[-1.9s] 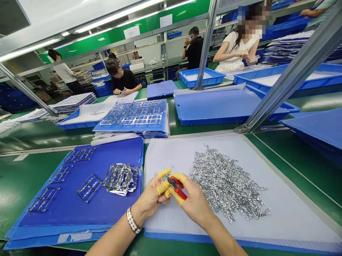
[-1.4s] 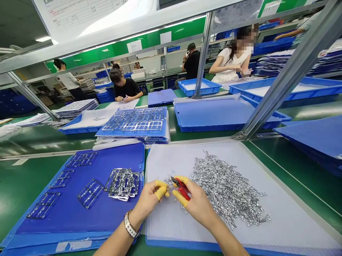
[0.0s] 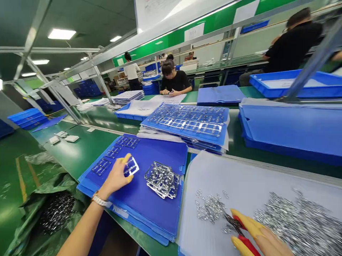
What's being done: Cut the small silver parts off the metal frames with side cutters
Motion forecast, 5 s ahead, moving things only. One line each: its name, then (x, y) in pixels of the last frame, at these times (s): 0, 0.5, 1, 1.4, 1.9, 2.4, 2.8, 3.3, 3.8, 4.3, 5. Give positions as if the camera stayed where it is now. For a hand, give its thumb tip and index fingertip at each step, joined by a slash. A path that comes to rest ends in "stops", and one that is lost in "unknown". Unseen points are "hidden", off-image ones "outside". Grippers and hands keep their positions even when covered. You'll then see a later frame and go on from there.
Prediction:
red-handled side cutters: hidden (262, 246) (232, 221) (224, 213) (242, 218) (238, 215) (242, 219) (237, 222) (238, 225) (224, 222) (258, 212)
silver metal grid frame: (130, 166) (177, 175) (220, 204) (217, 202) (221, 207) (221, 207) (221, 208) (218, 204) (216, 201) (215, 201) (246, 225)
left hand: (132, 175)/(129, 154) (162, 156)/(177, 149) (208, 178)/(225, 181) (207, 180)/(223, 182) (208, 181)/(231, 187) (211, 185)/(227, 188) (208, 182)/(229, 188) (203, 179)/(226, 187) (200, 176)/(222, 183) (200, 176)/(219, 181) (251, 235)/(241, 195)

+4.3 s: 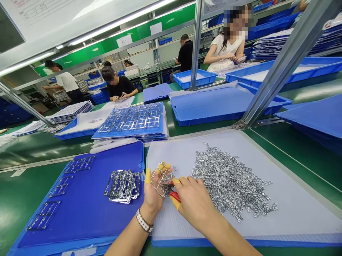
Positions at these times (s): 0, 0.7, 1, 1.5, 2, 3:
red-handled side cutters: (173, 191) (184, 171) (181, 186) (174, 198) (172, 185) (179, 181)
silver metal grid frame: (162, 180) (175, 186) (166, 185) (163, 182) (163, 183) (166, 184)
left hand: (149, 166)/(164, 162) (180, 191)/(173, 166) (161, 170)/(163, 161) (154, 164)/(169, 163) (155, 165)/(168, 161) (156, 167)/(173, 167)
right hand: (175, 191)/(175, 185) (178, 171)/(178, 169) (178, 187)/(173, 180) (171, 198)/(166, 184) (171, 186)/(172, 180) (183, 179)/(181, 175)

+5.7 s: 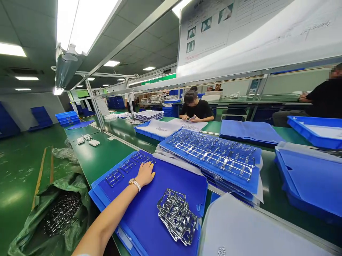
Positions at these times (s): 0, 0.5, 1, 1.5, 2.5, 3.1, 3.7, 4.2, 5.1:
silver metal grid frame: (146, 159) (147, 166) outside outside outside outside outside outside outside
left hand: (158, 172)/(157, 166) (157, 172)/(153, 160) (218, 213)/(255, 231) (245, 247)/(264, 253) (248, 253)/outside (248, 253)/outside (237, 241)/(262, 254) (238, 242)/(258, 251) (232, 236)/(249, 240)

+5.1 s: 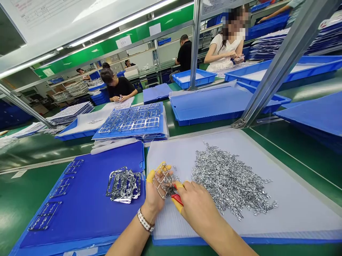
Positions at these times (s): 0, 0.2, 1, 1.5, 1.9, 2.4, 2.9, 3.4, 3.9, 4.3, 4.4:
red-handled side cutters: (175, 193) (186, 183) (167, 211) (174, 192) (173, 186) (174, 187) (180, 181) (179, 182) (184, 181) (185, 194) (185, 193)
silver metal grid frame: (162, 181) (162, 179) (167, 183) (165, 181) (165, 183) (165, 185) (167, 186) (168, 186) (167, 186) stops
left hand: (154, 167)/(163, 161) (157, 170)/(160, 158) (148, 167)/(161, 164) (150, 164)/(166, 160) (154, 167)/(168, 162) (155, 168)/(168, 163) (157, 169)/(171, 166) (155, 168)/(172, 168) (153, 167)/(172, 168) (152, 166)/(169, 166) (151, 167)/(169, 166)
right hand: (178, 193)/(176, 185) (181, 189)/(181, 182) (174, 209)/(163, 202) (173, 193)/(170, 180) (173, 187)/(172, 178) (177, 187)/(176, 182) (180, 181)/(181, 176) (182, 181)/(182, 178) (186, 182)/(186, 177) (187, 195)/(186, 188) (186, 193)/(186, 187)

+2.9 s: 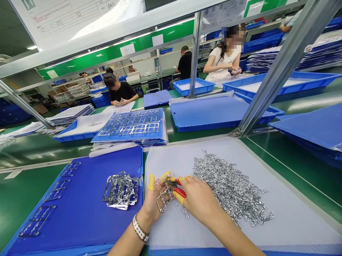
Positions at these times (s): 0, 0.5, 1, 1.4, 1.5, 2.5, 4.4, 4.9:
red-handled side cutters: (178, 188) (178, 189) (182, 189) (183, 203) (182, 201) (176, 196) hidden hidden
silver metal grid frame: (165, 193) (166, 193) (165, 194) (163, 193) (163, 192) (162, 189) (112, 187) hidden
left hand: (155, 175)/(170, 173) (154, 174)/(171, 174) (152, 172)/(171, 175) (150, 172)/(167, 172) (150, 172)/(167, 172) (151, 175)/(165, 171) (113, 182)/(114, 166) (84, 157)/(77, 160)
right hand: (179, 189)/(179, 183) (180, 189)/(181, 185) (185, 189)/(185, 185) (185, 203)/(184, 196) (183, 201)/(184, 195) (180, 196)/(180, 193) unknown

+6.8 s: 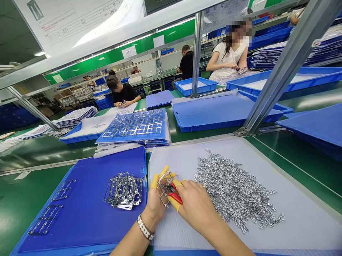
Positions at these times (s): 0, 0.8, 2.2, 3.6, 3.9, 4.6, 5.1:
red-handled side cutters: (174, 193) (181, 188) (180, 199) (180, 198) (164, 222) (175, 192) (177, 192)
silver metal grid frame: (166, 188) (169, 190) (164, 187) (164, 177) (163, 188) (165, 191) (166, 192)
left hand: (158, 173)/(167, 167) (159, 173)/(173, 172) (153, 172)/(166, 170) (146, 177)/(157, 165) (154, 171)/(167, 166) (156, 173)/(168, 168) (157, 174)/(169, 170)
right hand: (175, 193)/(173, 184) (182, 187)/(183, 181) (183, 199)/(183, 193) (178, 200)/(171, 191) (170, 212)/(158, 202) (173, 194)/(173, 180) (174, 194)/(175, 187)

